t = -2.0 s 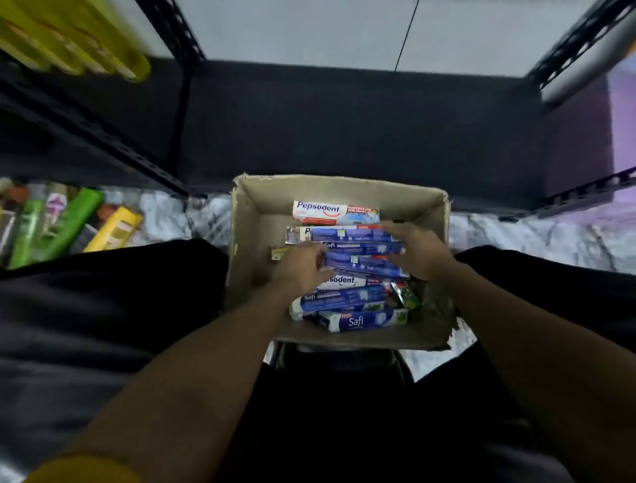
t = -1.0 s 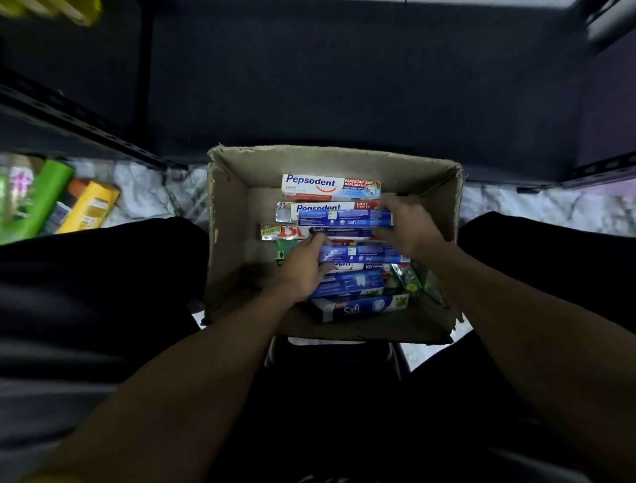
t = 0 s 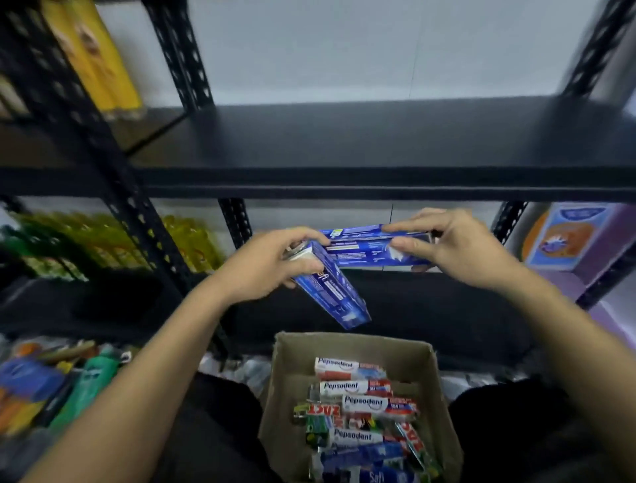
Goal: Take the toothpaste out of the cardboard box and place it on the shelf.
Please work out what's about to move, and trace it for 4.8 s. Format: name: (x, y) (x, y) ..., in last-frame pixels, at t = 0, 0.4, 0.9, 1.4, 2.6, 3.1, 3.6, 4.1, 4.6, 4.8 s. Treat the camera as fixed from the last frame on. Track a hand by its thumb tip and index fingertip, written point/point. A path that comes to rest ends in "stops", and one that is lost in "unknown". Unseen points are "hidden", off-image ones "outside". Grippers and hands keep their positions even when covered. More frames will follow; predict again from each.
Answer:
blue Safi toothpaste box: (331, 286) (330, 130) (319, 100) (320, 117) (311, 96) (304, 102) stops
blue Safi toothpaste box: (373, 247) (415, 148) (436, 134) (438, 115) (441, 95) (453, 101) stops
blue and white Safi toothpaste box: (378, 476) (378, 476) (378, 476) (378, 476) (378, 476) (378, 476) (378, 476) (378, 476) outside outside
left hand: (322, 265)/(330, 244) (290, 88)/(298, 54) (297, 93)/(283, 66) (300, 134)/(297, 108) (311, 118)/(292, 88) (356, 200)/(348, 173) (349, 358)/(342, 340) (341, 463)/(329, 446) (335, 477)/(326, 448) (334, 476)/(326, 458)
right hand: (397, 241)/(385, 226) (457, 130)/(448, 122) (481, 151)/(467, 124) (462, 127)/(466, 106) (448, 112)/(462, 83) (373, 207)/(378, 177) (370, 360)/(368, 338) (399, 474)/(392, 448) outside/(407, 479) outside/(406, 479)

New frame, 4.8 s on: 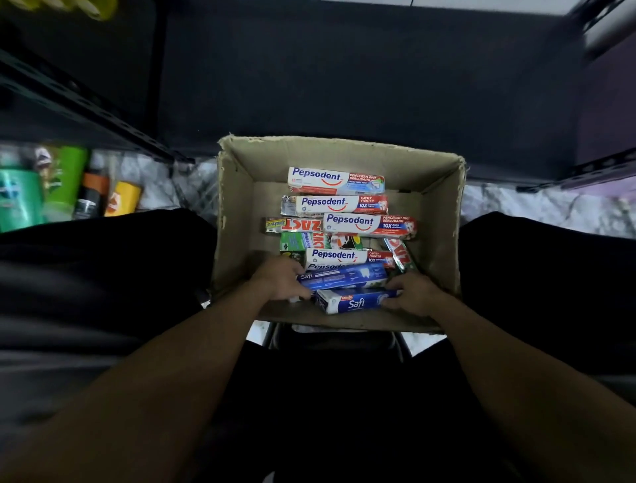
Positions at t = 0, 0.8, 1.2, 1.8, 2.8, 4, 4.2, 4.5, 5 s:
blue Safi toothpaste box: (343, 277) (331, 271) (333, 237) hidden hidden hidden hidden hidden hidden
blue and white Safi toothpaste box: (358, 300) (338, 298) (349, 275) (607, 45) hidden hidden hidden hidden hidden
left hand: (309, 299)/(303, 276) (311, 276)/(313, 257) (315, 234)/(317, 218) unknown
right hand: (378, 302)/(386, 289) (373, 308)/(378, 295) (386, 267)/(380, 259) unknown

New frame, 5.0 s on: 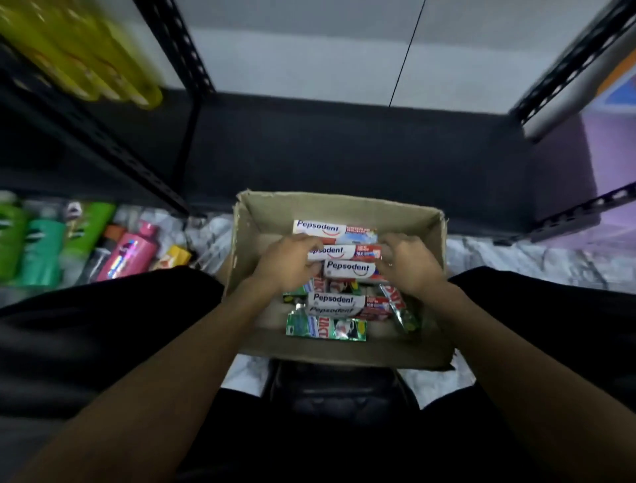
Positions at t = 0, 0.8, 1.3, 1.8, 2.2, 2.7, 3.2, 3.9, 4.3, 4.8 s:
white and red Pepsodent box: (348, 305) (352, 297) (343, 260) (425, 136) hidden hidden outside outside outside outside
white and red Pepsodent box: (358, 270) (359, 276) (381, 247) outside hidden hidden outside outside outside outside
left hand: (320, 265)/(321, 250) (326, 303)/(327, 286) (338, 262)/(345, 241) (426, 102)/outside unknown
right hand: (373, 260)/(377, 246) (386, 291)/(391, 270) (402, 249)/(397, 235) outside unknown

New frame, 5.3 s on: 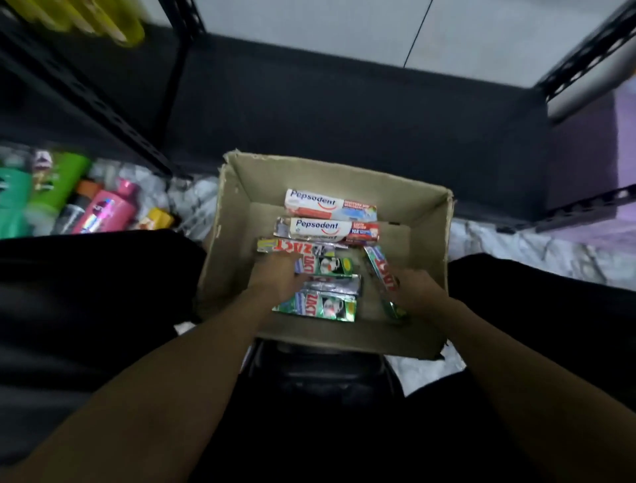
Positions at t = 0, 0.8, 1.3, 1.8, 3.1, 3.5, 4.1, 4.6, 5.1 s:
green Zact toothpaste box: (320, 266) (317, 273) (310, 265) (136, 87) hidden hidden hidden hidden hidden
green Zact toothpaste box: (385, 281) (380, 277) (371, 275) (304, 102) hidden hidden hidden hidden hidden
left hand: (308, 273)/(298, 254) (291, 286)/(285, 260) (293, 270)/(288, 253) (171, 62)/outside unknown
right hand: (383, 287)/(386, 269) (375, 294)/(385, 280) (374, 275)/(370, 252) (352, 138)/(342, 74) unknown

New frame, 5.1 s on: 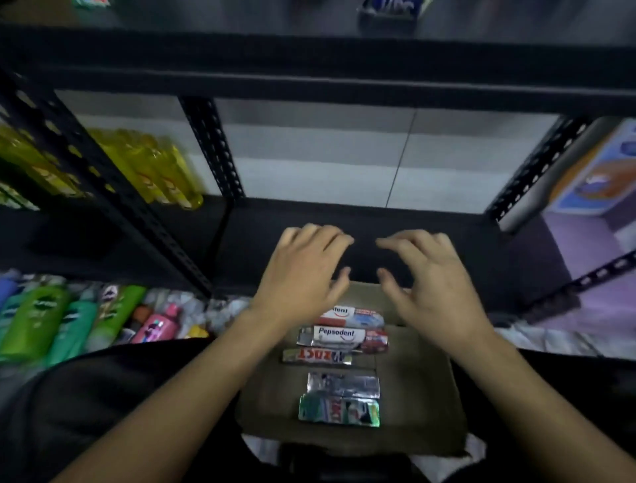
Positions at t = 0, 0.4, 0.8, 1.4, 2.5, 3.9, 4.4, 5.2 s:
silver Zact toothpaste box: (317, 357) (317, 357) (317, 357) (317, 357) (329, 362) (330, 354) (359, 322) hidden
silver Zact toothpaste box: (343, 385) (343, 385) (343, 385) (343, 386) (340, 389) (343, 382) (401, 346) hidden
left hand: (349, 269)/(349, 240) (337, 364)/(334, 350) (322, 403)/(315, 391) (307, 385)/(300, 380) (309, 382)/(301, 363) (324, 367)/(316, 349) (361, 332)/(356, 292) unknown
right hand: (382, 271)/(382, 240) (379, 357)/(374, 341) (372, 393)/(366, 370) (372, 391)/(369, 379) (364, 391)/(365, 377) (360, 396)/(361, 372) (406, 337)/(403, 315) unknown

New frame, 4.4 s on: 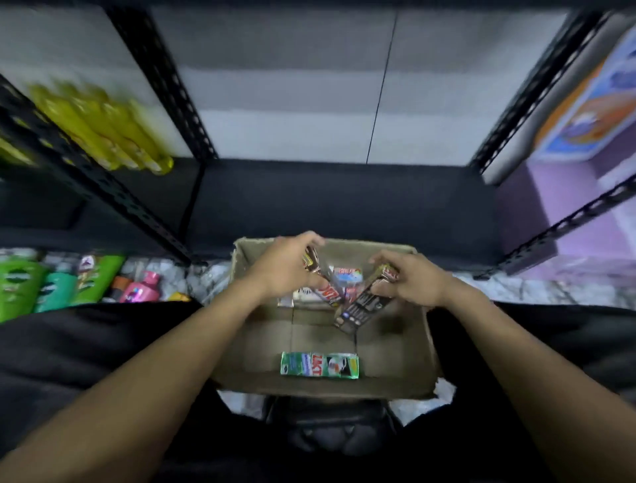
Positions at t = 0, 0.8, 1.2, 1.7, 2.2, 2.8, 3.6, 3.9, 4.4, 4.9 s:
silver Zact toothpaste box: (324, 277) hidden outside outside outside outside hidden hidden hidden hidden
silver Zact toothpaste box: (367, 299) hidden outside outside outside outside hidden hidden hidden hidden
Pepsodent box with light blue end: (341, 276) (341, 276) (341, 276) (341, 276) (341, 276) (341, 276) (341, 276) (341, 276) (323, 274) (324, 275)
white and red Pepsodent box: (313, 296) (313, 296) (313, 296) (313, 296) (313, 296) (313, 296) (313, 296) (329, 297) (327, 304) (339, 291)

